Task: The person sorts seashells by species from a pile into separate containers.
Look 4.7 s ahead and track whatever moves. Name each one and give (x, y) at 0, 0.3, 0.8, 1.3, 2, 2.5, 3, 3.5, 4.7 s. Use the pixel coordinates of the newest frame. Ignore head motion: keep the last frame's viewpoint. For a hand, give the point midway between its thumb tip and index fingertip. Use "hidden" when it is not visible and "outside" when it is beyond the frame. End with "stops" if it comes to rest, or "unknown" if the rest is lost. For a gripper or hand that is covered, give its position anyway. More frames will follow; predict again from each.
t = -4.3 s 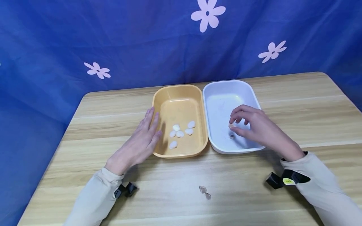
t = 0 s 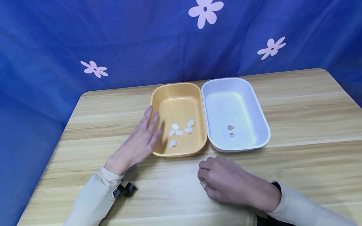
brown seashell with white inside: (204, 183) (208, 175) (204, 182) (205, 182) (217, 182) (223, 185) (222, 189) (232, 154) (226, 118)
right hand: (197, 185) (201, 179) (198, 183) (200, 185) (208, 167) (216, 187) (213, 189) (221, 155) (220, 118)

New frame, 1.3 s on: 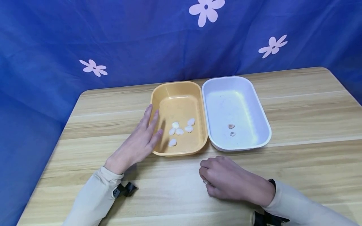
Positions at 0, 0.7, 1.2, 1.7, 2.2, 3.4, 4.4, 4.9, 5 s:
brown seashell with white inside: (205, 182) (218, 182) (224, 185) (223, 189) (233, 154) (227, 118) (229, 121) stops
right hand: (201, 184) (208, 167) (217, 187) (213, 188) (222, 155) (220, 118) (223, 122) (221, 122) (221, 126)

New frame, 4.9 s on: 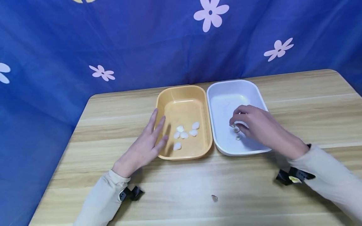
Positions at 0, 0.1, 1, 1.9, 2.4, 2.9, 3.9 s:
small gray-brown seashell: (214, 198) (214, 198) (214, 198) (218, 198) (222, 187) (233, 163) (236, 118)
right hand: (225, 125) (225, 129) (206, 199) (208, 203) (211, 189) (223, 165) (227, 119)

